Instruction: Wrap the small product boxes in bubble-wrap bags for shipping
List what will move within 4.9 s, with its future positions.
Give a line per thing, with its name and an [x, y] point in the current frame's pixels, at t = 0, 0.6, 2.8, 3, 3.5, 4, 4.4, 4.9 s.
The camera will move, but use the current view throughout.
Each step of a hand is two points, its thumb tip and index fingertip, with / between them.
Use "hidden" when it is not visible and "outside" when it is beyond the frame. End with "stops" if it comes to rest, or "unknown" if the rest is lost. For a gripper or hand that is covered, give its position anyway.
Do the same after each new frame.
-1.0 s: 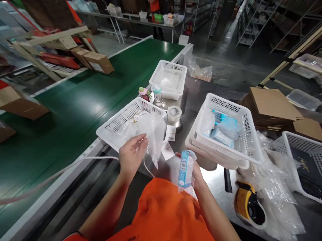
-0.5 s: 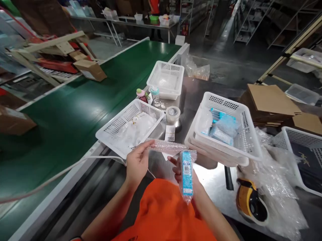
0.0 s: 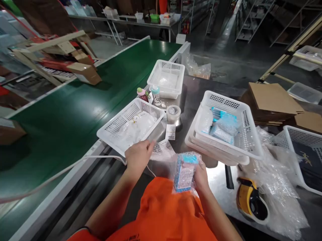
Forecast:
blue product box in bubble wrap: [185, 173] [178, 181] [181, 178] [185, 184] [194, 176] [190, 172] [181, 170] [181, 161]
clear bubble-wrap bag: [164, 151] [174, 165] [176, 149] [179, 161] [176, 168] [167, 158] [172, 157] [167, 152]
left hand: [153, 142]/[149, 151] [163, 164]/[162, 176] [169, 160]/[165, 152] [178, 160]/[178, 160] [165, 158]/[168, 156] [163, 154]/[162, 155] [166, 153]/[164, 155] [170, 163]/[172, 160]
right hand: [189, 161]/[187, 158] [188, 175]/[182, 174] [177, 161]/[178, 165] [176, 165]/[179, 168] [189, 157]/[189, 159] [196, 157]/[188, 161] [182, 165]/[182, 159] [184, 156]/[183, 155]

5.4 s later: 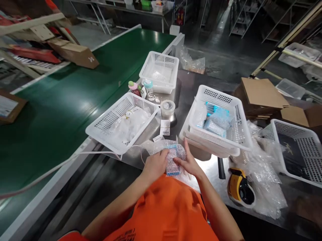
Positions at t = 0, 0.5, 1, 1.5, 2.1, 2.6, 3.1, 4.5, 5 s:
blue product box in bubble wrap: [173, 159] [174, 158] [179, 147] [176, 145] [174, 146] [169, 143] [168, 144] [158, 153] [179, 145]
clear bubble-wrap bag: [158, 148] [154, 142] [169, 139] [157, 141] [155, 142] [151, 139] [148, 146] [161, 154] [176, 145]
left hand: [165, 157]/[168, 154] [163, 159]/[169, 151] [163, 156]/[164, 157] [168, 154]/[166, 157] [173, 148]/[174, 150] [164, 147]/[166, 142] [171, 149]/[176, 143] [180, 160]/[181, 163] [174, 156]/[173, 150]
right hand: [175, 158]/[183, 138] [178, 153]/[177, 144] [179, 148]/[189, 144] [173, 150]/[174, 147] [174, 150]/[174, 149] [169, 151]/[171, 144] [170, 150]/[169, 147] [166, 155]/[167, 155] unknown

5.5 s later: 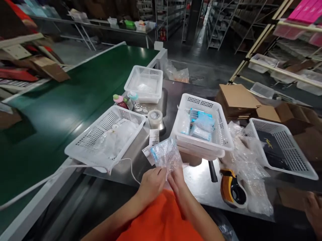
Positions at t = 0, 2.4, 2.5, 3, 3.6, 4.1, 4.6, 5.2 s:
blue product box in bubble wrap: [162, 153] [204, 136] [204, 136] hidden hidden hidden hidden hidden
clear bubble-wrap bag: [167, 154] [204, 135] [204, 135] hidden hidden hidden hidden hidden
blue and white product box: hidden [200, 122] [199, 122] [205, 118] [169, 164] [165, 166] [162, 170] [176, 171]
left hand: [162, 173]/[165, 177] [164, 168]/[168, 172] [158, 162]/[162, 167] [154, 146]/[164, 147] [168, 164]/[169, 159] [151, 155]/[150, 151] unknown
right hand: [170, 155]/[169, 155] [199, 124]/[200, 122] [199, 124]/[198, 122] [207, 126]/[202, 120] [174, 155]/[174, 146] [169, 157]/[171, 150] [166, 161]/[168, 154] [180, 157]/[178, 153]

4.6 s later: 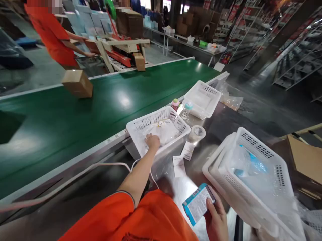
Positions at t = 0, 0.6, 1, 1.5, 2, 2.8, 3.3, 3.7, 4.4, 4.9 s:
blue and white product box: [198, 204] [221, 221] [215, 226] [223, 223] [234, 225] [233, 230] [210, 229] [213, 220] [204, 214] [209, 217]
clear bubble-wrap bag: hidden [193, 175] [210, 181] [202, 208] [201, 198] [209, 193] [209, 188] [207, 186] [207, 197] [209, 194]
right hand: [208, 198]/[208, 188] [231, 208]/[226, 199] [234, 220]/[228, 203] [223, 234]/[235, 228] [251, 227]/[248, 212] outside [212, 230]/[214, 215] [215, 223]/[213, 209] [208, 224]/[201, 205] [214, 206]/[209, 194]

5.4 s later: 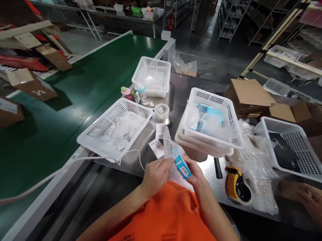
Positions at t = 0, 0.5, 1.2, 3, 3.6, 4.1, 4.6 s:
blue and white product box: [182, 166] [181, 157] [170, 175] [180, 162] [182, 160] [168, 160] [162, 156]
clear bubble-wrap bag: [173, 153] [173, 149] [172, 146] [179, 151] [184, 159] [169, 160] [168, 157]
left hand: [169, 163]/[175, 161] [167, 163]/[169, 165] [168, 156]/[168, 154] unknown
right hand: [180, 156]/[180, 154] [181, 152]/[181, 153] [174, 162]/[172, 153] [173, 169]/[181, 157] [171, 167]/[167, 164] [176, 165]/[174, 166] [172, 156]/[168, 158]

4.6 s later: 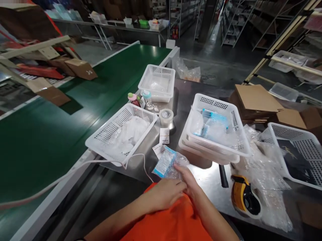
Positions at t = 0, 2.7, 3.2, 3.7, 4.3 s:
blue and white product box: [166, 163] [183, 165] [191, 168] [195, 163] [176, 174]
clear bubble-wrap bag: [171, 163] [189, 164] [193, 166] [200, 162] [182, 171]
clear bubble-wrap bag: hidden [126, 132] [162, 166] [159, 165] [159, 151]
right hand: [175, 162]/[172, 164] [186, 164]/[186, 168] [195, 161]/[185, 163] [199, 158]/[198, 156] [179, 167]/[177, 161]

